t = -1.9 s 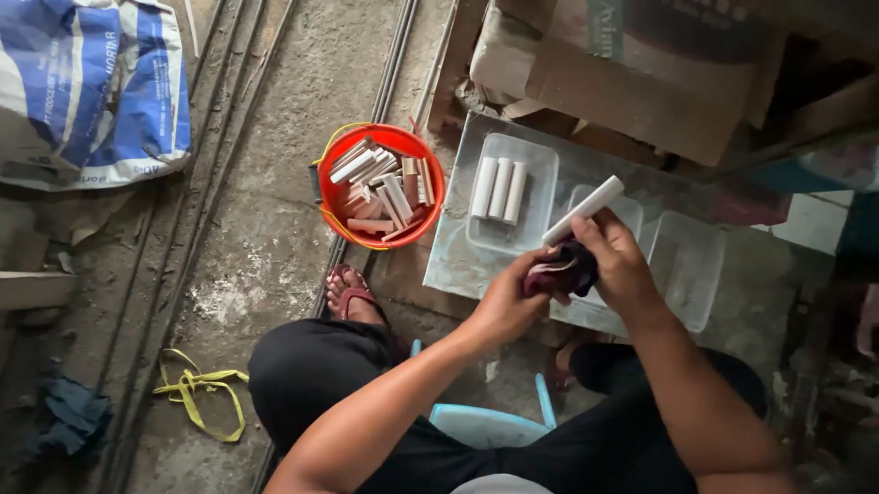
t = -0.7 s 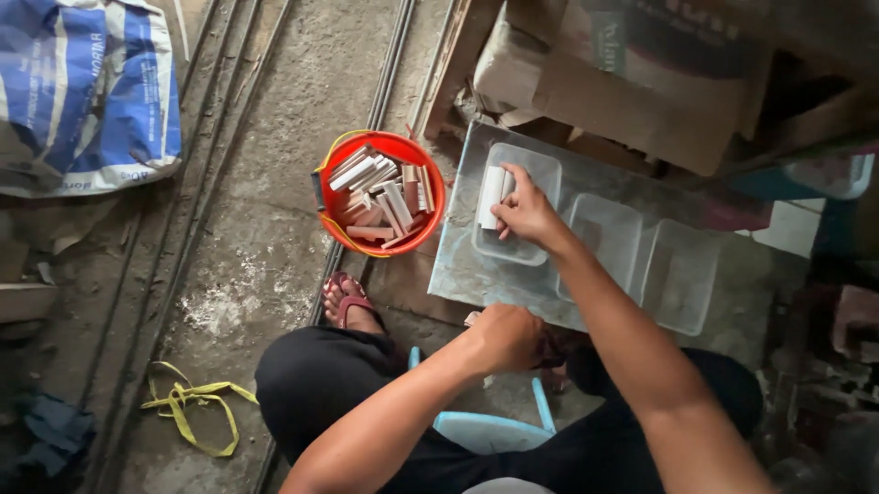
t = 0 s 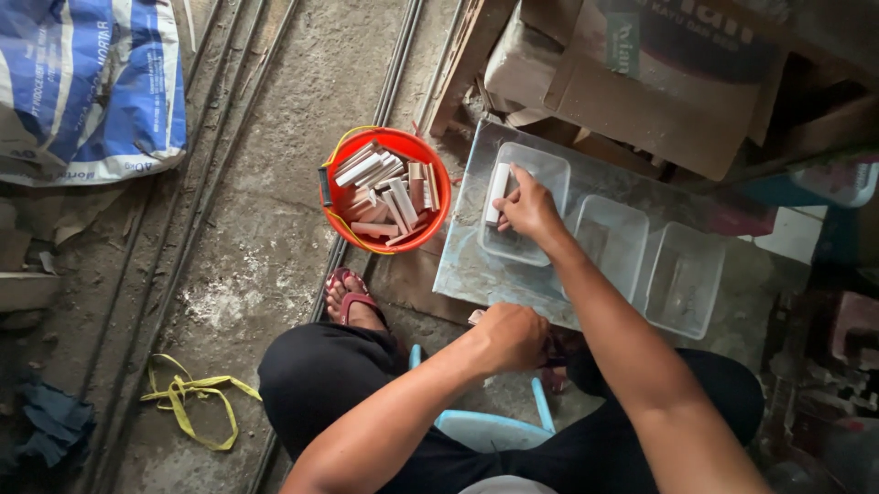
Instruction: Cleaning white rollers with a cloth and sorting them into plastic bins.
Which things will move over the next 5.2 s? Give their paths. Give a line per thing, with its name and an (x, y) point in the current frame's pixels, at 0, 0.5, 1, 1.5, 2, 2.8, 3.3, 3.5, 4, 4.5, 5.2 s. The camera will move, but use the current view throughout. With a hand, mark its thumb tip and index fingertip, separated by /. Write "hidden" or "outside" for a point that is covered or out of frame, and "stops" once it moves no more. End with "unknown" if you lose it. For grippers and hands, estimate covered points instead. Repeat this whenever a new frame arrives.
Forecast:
dark maroon cloth: (554, 346) (553, 335) (521, 305) (396, 197) (265, 174) (324, 172) (339, 173) (380, 172) (525, 245) (515, 252) (502, 245)
white roller: hidden hidden hidden hidden hidden (381, 208) (542, 278) (614, 280) (576, 247) (563, 264) (535, 294)
left hand: (544, 349)/(526, 342) (542, 340)/(523, 332) (510, 315)/(495, 296) (404, 236)/(373, 203) (274, 195)/(186, 131) (321, 186)/(308, 148) (334, 183)/(324, 149) (371, 179)/(363, 145) (515, 240)/(515, 207) (511, 240)/(517, 222) (496, 234)/(503, 230)
right hand: (494, 204)/(511, 169) (509, 201)/(514, 171) (501, 329)/(492, 263) (446, 251)/(445, 211) (377, 209)/(386, 186) (382, 209)/(378, 196) (541, 273)/(539, 231) (616, 256)/(603, 249) (579, 266)/(574, 233) (555, 284)/(570, 232) (519, 343)/(532, 262)

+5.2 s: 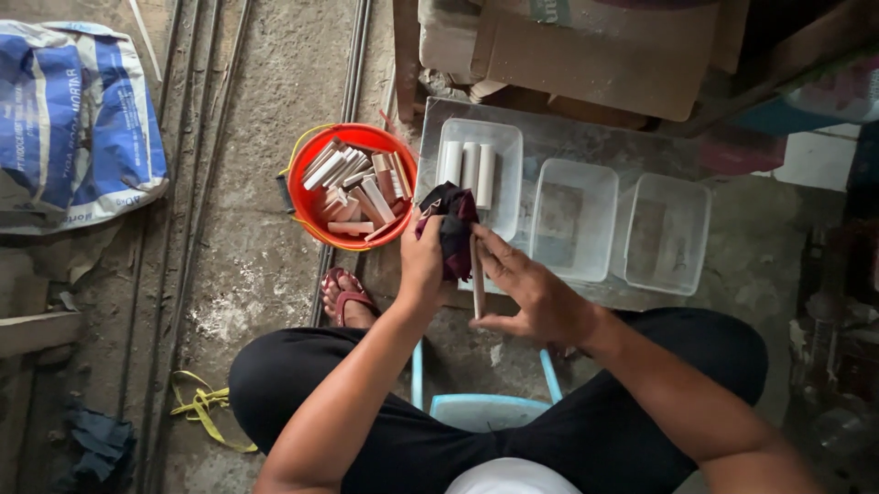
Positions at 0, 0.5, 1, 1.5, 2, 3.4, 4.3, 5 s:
dark maroon cloth: (452, 226) (459, 230) (458, 232) (462, 235) (435, 214) (477, 305) (353, 242) (307, 229)
white roller: (477, 274) (479, 274) (474, 282) (475, 287) (483, 276) (502, 252) (471, 175) (469, 169)
left hand: (444, 217)/(451, 211) (446, 226)/(449, 199) (443, 230)/(449, 208) (449, 227)/(455, 205) (430, 216)/(429, 183) (495, 269)/(489, 270) (348, 206)/(335, 222) (299, 194)/(287, 217)
right hand: (469, 326)/(466, 242) (458, 327)/(476, 240) (452, 335)/(467, 258) (452, 332)/(474, 248) (470, 332)/(519, 225) (502, 299)/(507, 215) (469, 209)/(476, 159) (427, 190)/(426, 176)

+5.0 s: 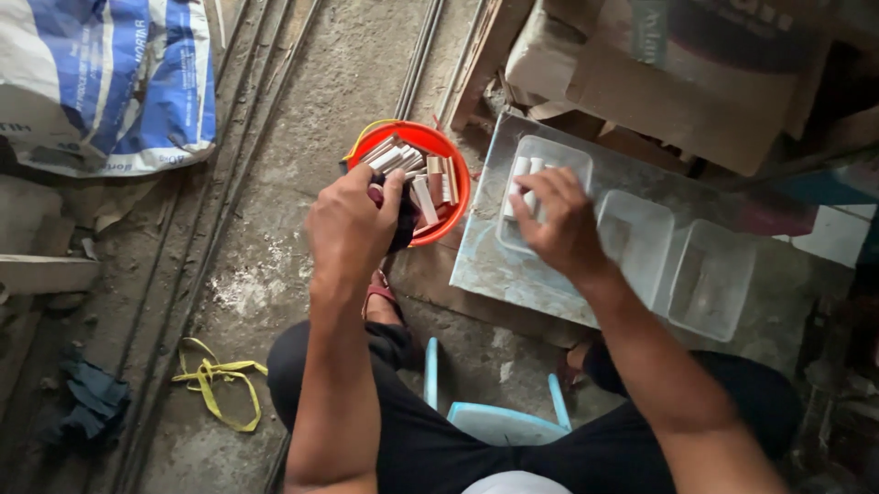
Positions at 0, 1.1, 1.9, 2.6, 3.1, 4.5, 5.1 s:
dark maroon cloth: (396, 213) (382, 199) (402, 178) (540, 231) (537, 246) (580, 295) (568, 294)
white roller: hidden hidden (567, 244) (545, 261) (568, 253) (568, 280) (547, 258)
left hand: (398, 178)/(376, 198) (383, 159)/(363, 185) (402, 142)/(382, 152) (515, 213)/(528, 212) (508, 214)/(523, 232) (576, 270)/(573, 268) (558, 257)/(543, 213)
right hand: (511, 196)/(514, 182) (383, 201)/(386, 197) (597, 260)/(575, 248) (557, 304)/(553, 277) (575, 288)/(570, 261) (553, 333)/(608, 234) (544, 311)/(564, 262)

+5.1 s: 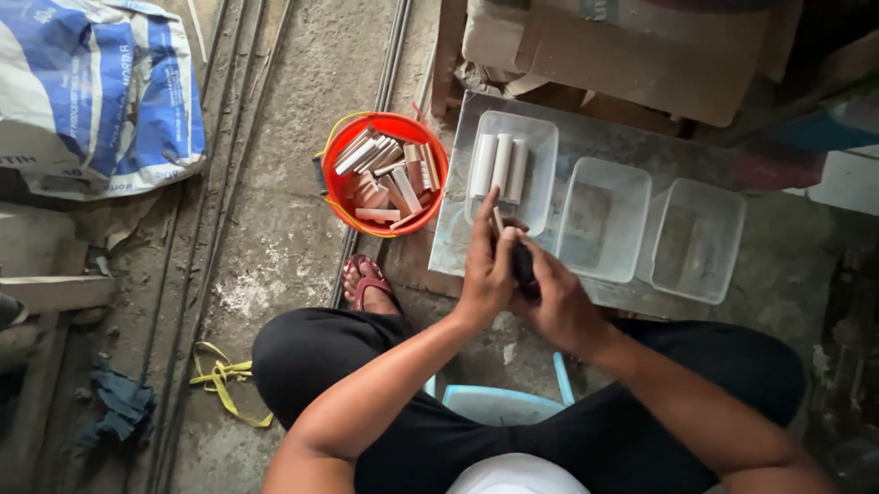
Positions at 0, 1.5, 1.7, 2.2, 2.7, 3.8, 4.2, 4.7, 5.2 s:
dark maroon cloth: (523, 265) (509, 301) (531, 249) (528, 246) (527, 252) (563, 232) (583, 222) (509, 319) (512, 343)
white roller: (499, 231) (513, 256) (504, 281) (500, 277) (500, 280) (511, 265) (510, 259) (485, 241) (486, 161)
left hand: (509, 229)/(490, 186) (487, 234)/(534, 228) (484, 235)/(532, 230) (478, 236)/(528, 232) (478, 230)/(515, 248) (513, 245)/(535, 228) (512, 231)/(543, 216) (478, 208)/(497, 196) (496, 175)/(495, 138)
right hand: (502, 284)/(516, 233) (495, 311)/(497, 286) (517, 256)/(527, 235) (513, 252)/(523, 235) (514, 262)/(520, 242) (577, 206)/(578, 201) (605, 192)/(602, 198) (497, 318)/(496, 304) (501, 355)/(506, 339)

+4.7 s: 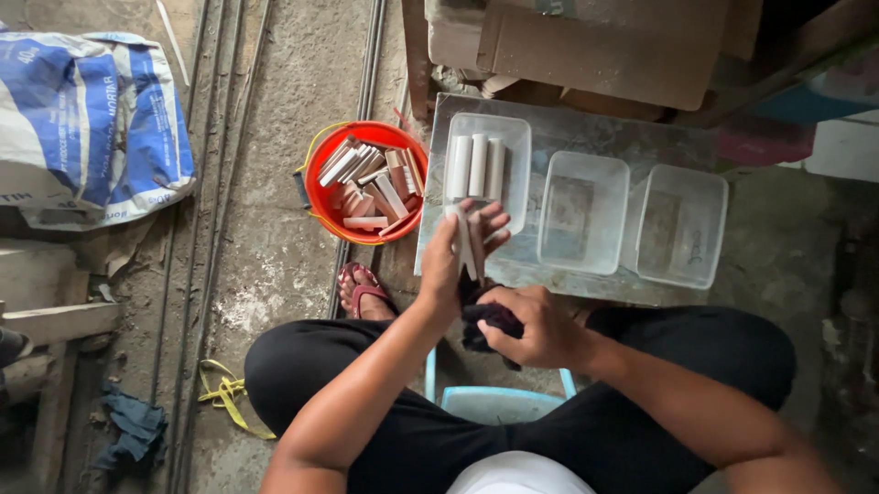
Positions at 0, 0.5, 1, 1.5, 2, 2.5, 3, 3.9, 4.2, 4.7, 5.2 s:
dark maroon cloth: (489, 322) (495, 346) (496, 343) (498, 341) (500, 343) (500, 343) (498, 345) (496, 345) (494, 347) (495, 338) (508, 277)
white roller: (467, 244) (466, 163) (481, 154) (493, 166) stops
white roller: (365, 222) (365, 222) (365, 222) (365, 222) (365, 222) (365, 222) (365, 222) (365, 222) (371, 222) (385, 221) (404, 221)
left hand: (455, 213)/(474, 198) (474, 176)/(470, 140) (485, 161)/(486, 139) (482, 159)/(488, 135) (481, 155)/(487, 132) (488, 160)/(488, 136) (497, 205)/(496, 146) (368, 200)/(364, 201) (380, 221)/(377, 219) (378, 210)/(376, 216) (406, 205)/(409, 176)
right hand: (476, 322)/(475, 308) (484, 358)/(490, 342) (491, 360)/(502, 349) (496, 361)/(508, 347) (495, 361)/(506, 347) (495, 361)/(506, 347) (495, 363)/(507, 352) (486, 372)/(499, 358) (486, 371)/(499, 357) (487, 365)/(499, 348) (498, 318)/(506, 247)

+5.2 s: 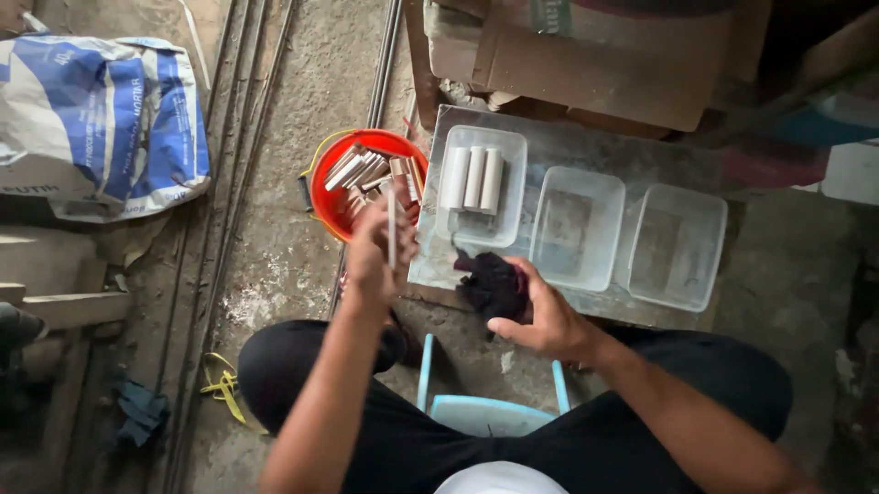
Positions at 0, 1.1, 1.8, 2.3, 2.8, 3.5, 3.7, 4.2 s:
dark maroon cloth: (492, 287) (461, 294) (509, 274) (461, 315) (484, 291) (522, 255) (567, 242) (594, 245)
white roller: (391, 226) hidden (430, 253) (461, 263) (493, 323) (496, 312) (486, 303) (467, 273)
left hand: (394, 211)/(400, 183) (445, 248)/(479, 252) (388, 219)/(411, 204) (415, 236)/(464, 223) (460, 266)/(506, 273) (480, 276)/(510, 276) (483, 275)/(507, 267) (469, 262)/(465, 221)
right hand: (479, 327)/(491, 257) (449, 352)/(449, 298) (500, 296)/(516, 254) (464, 342)/(452, 314) (477, 291)/(486, 261) (509, 252)/(530, 220) (561, 231)/(590, 193) (583, 222)/(586, 198)

